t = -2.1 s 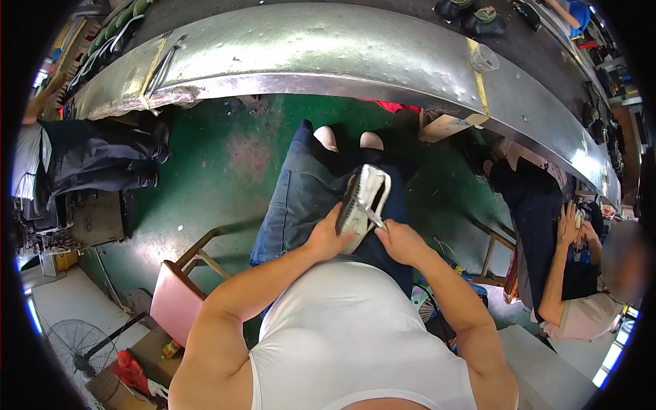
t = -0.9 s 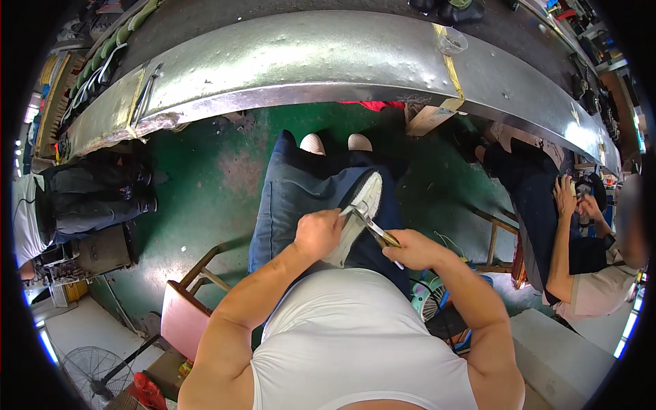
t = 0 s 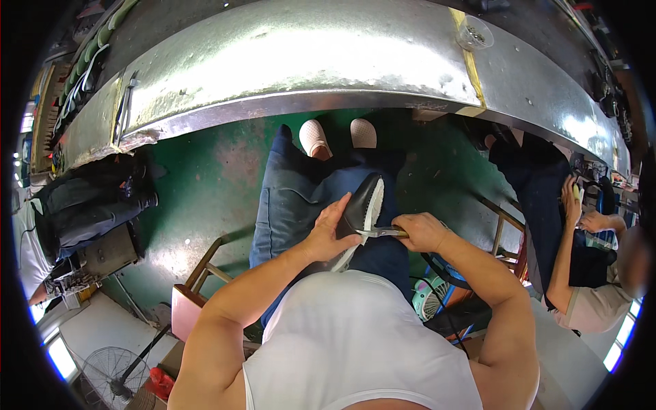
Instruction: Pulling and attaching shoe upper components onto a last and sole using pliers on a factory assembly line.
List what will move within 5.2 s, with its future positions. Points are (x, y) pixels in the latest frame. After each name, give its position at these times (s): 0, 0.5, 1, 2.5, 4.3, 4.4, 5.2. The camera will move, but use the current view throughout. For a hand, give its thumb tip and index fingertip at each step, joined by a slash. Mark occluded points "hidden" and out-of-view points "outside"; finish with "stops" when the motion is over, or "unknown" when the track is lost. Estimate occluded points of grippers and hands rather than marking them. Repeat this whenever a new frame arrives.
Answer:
metal lasting pliers: (383, 233) (383, 226) (403, 235) (536, 86) (523, 90) (522, 89) (507, 67)
black and green shoe on last: (359, 219) (356, 222) (362, 223) (359, 90) outside stops
black and green shoe on last: hidden hidden hidden hidden outside outside (220, 44)
left hand: (358, 241)/(348, 194) (358, 228)/(352, 187) (363, 226)/(373, 202) (310, 128)/(314, 79) outside outside (261, 9)/(236, 5)
right hand: (399, 238)/(397, 227) (394, 248)/(393, 239) (405, 255)/(401, 253) (533, 109)/(546, 101) (521, 105)/(534, 100) (520, 105)/(534, 100) (509, 82)/(524, 78)

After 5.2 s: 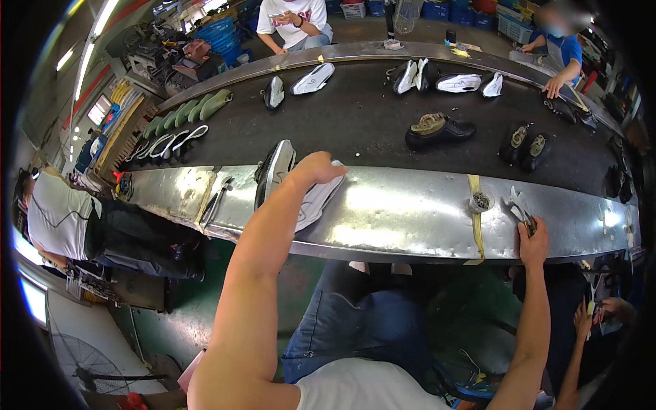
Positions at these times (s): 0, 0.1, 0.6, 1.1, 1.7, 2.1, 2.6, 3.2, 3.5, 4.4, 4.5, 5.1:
metal lasting pliers: (523, 213) (523, 211) (466, 306) (402, 354) (399, 335) (396, 325) (392, 344) (428, 359) (407, 341) (418, 349) (407, 364) (382, 358)
black and green shoe on last: (319, 197) (319, 201) (356, 350) (371, 357) (366, 348) (366, 343) (361, 361) (350, 398) (370, 373) (377, 357) (379, 357) (373, 345)
left hand: (348, 172)/(328, 158) (353, 177)/(336, 161) (378, 335)/(363, 289) (379, 331)/(378, 305) (378, 317)/(376, 297) (375, 312)/(379, 294) (370, 329)/(375, 307) (370, 383)/(365, 362) (381, 351)/(377, 320) (371, 364)/(375, 336) (374, 366)/(372, 335) (358, 334)/(366, 329)
right hand: (523, 227)/(536, 219) (524, 226)/(537, 219) (460, 326)/(456, 321) (397, 373)/(393, 366) (397, 349)/(394, 352) (394, 336)/(399, 331) (396, 358)/(401, 351) (410, 375)/(414, 365) (384, 369)/(402, 346) (413, 363)/(421, 355) (409, 376)/(414, 368) (392, 368)/(398, 362)

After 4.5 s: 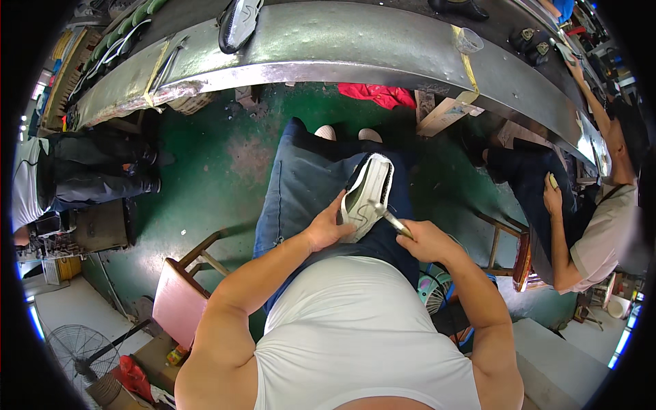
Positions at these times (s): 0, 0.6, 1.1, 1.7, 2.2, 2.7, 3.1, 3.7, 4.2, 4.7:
metal lasting pliers: (394, 220) (363, 216) (380, 196) (403, 189) (384, 189) (376, 216) (369, 200) (407, 198) (399, 221) (383, 208)
black and green shoe on last: (366, 198) (358, 188) (363, 187) (368, 187) (365, 192) (365, 194) (341, 190) (340, 170) (366, 200) (369, 203)
left hand: (355, 228)/(346, 192) (330, 191)/(338, 190) (347, 198)/(341, 180) (359, 204)/(366, 179) (354, 212)/(346, 186) (357, 228)/(344, 192) (322, 213)/(322, 182) (328, 199)/(320, 165) (355, 211)/(355, 197) (349, 203)/(354, 200)
right hand: (399, 235)/(402, 226) (376, 227)/(382, 220) (395, 206)/(395, 198) (403, 205)/(408, 205) (387, 196)/(398, 199) (380, 226)/(389, 226) (373, 223)/(375, 220) (407, 208)/(398, 211) (405, 244)/(403, 236) (397, 226)/(407, 225)

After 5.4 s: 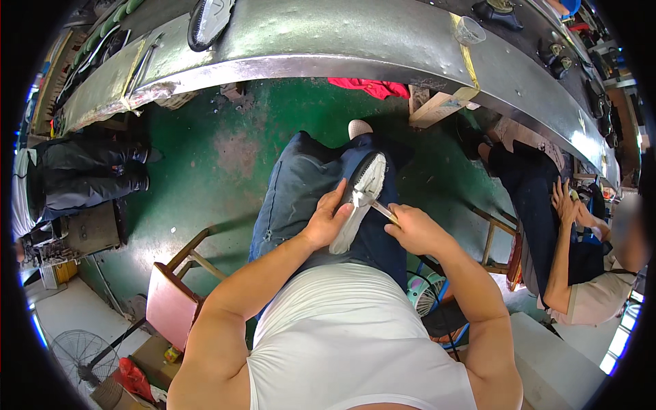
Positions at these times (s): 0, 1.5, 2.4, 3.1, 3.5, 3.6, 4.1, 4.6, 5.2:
metal lasting pliers: (380, 209) (378, 183) (377, 210) (382, 199) (391, 194) (392, 194) (391, 196) (363, 213) (358, 212)
black and green shoe on last: (359, 201) (354, 203) (356, 202) outside outside stops
black and green shoe on last: (210, 22) (210, 22) (210, 22) (210, 22) (210, 22) (210, 22) (256, 115) (323, 205) (321, 206)
left hand: (350, 209)/(342, 181) (350, 210)/(361, 188) (343, 233)/(336, 193) outside outside outside (249, 61)/(259, 47) (324, 178)/(322, 149) (313, 173)/(317, 155)
right hand: (387, 216)/(393, 214) (383, 195)/(393, 205) (378, 224)/(385, 231) (390, 205)/(380, 219) (397, 195)/(385, 212) (394, 191)/(382, 210) (393, 204)/(383, 215) (364, 241)/(359, 233) (357, 238)/(352, 236)

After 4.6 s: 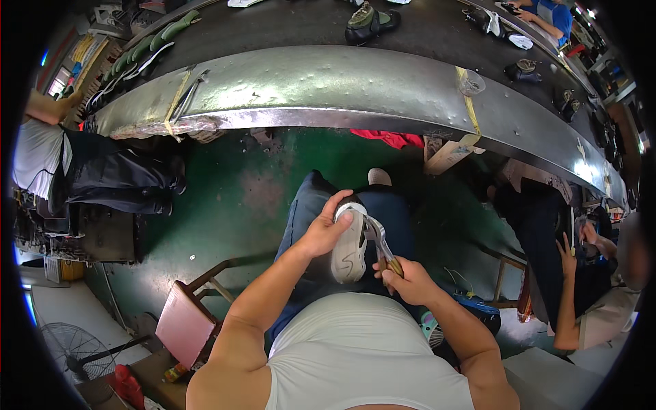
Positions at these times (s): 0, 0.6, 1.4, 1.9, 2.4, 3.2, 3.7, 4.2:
metal lasting pliers: (383, 247) (380, 246) (374, 232) (368, 232) (391, 293) (372, 224) (392, 247) (394, 236)
black and green shoe on last: (348, 240) (346, 241) (352, 243) (346, 242) (347, 235) (354, 259) (366, 228) (373, 228)
left hand: (351, 215)/(350, 191) (342, 210)/(345, 196) (349, 214)/(345, 195) (341, 221)/(339, 196) (347, 237)/(335, 200) (360, 290)/(344, 248) (366, 234)/(363, 183) (376, 235)/(369, 188)
right hand: (384, 271)/(379, 265) (378, 268)/(373, 267) (376, 247)/(372, 253) (369, 243)/(372, 234) (397, 293)/(393, 275) (362, 248)/(360, 234) (399, 270)/(398, 249) (399, 254)/(406, 249)

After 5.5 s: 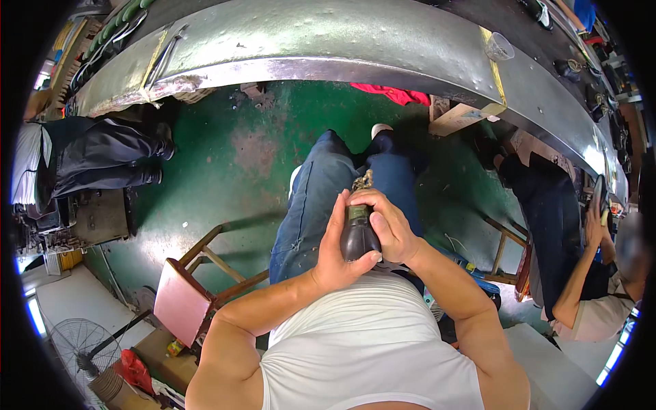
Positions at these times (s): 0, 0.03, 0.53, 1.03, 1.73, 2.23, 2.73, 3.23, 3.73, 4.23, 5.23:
metal lasting pliers: (390, 266) (390, 266) (390, 266) (398, 272) (423, 203) (423, 220) (396, 229) (386, 221) (401, 175) (384, 210) (422, 226)
black and green shoe on last: (360, 223) (359, 223) (362, 215) (372, 206) (373, 204) (380, 205) (386, 204) (374, 196) (375, 197) (374, 201) (378, 207)
left hand: (377, 258)/(340, 195) (378, 257)/(339, 195) (365, 241)/(342, 190) (369, 194)/(357, 168) (355, 212)/(368, 202) (361, 236)/(362, 197) (369, 231)/(362, 198) (347, 192)/(350, 189) (370, 207)/(374, 180) (364, 221)/(351, 198) (381, 201)/(374, 171)
right hand: (374, 217)/(356, 204) (374, 215)/(356, 203) (375, 200)/(362, 193) (413, 284)/(415, 259) (407, 215)/(409, 216) (419, 240)/(422, 223) (420, 246)/(416, 229) (399, 236)/(402, 225) (401, 199)/(406, 200) (392, 228)/(396, 231) (417, 245)/(417, 246)

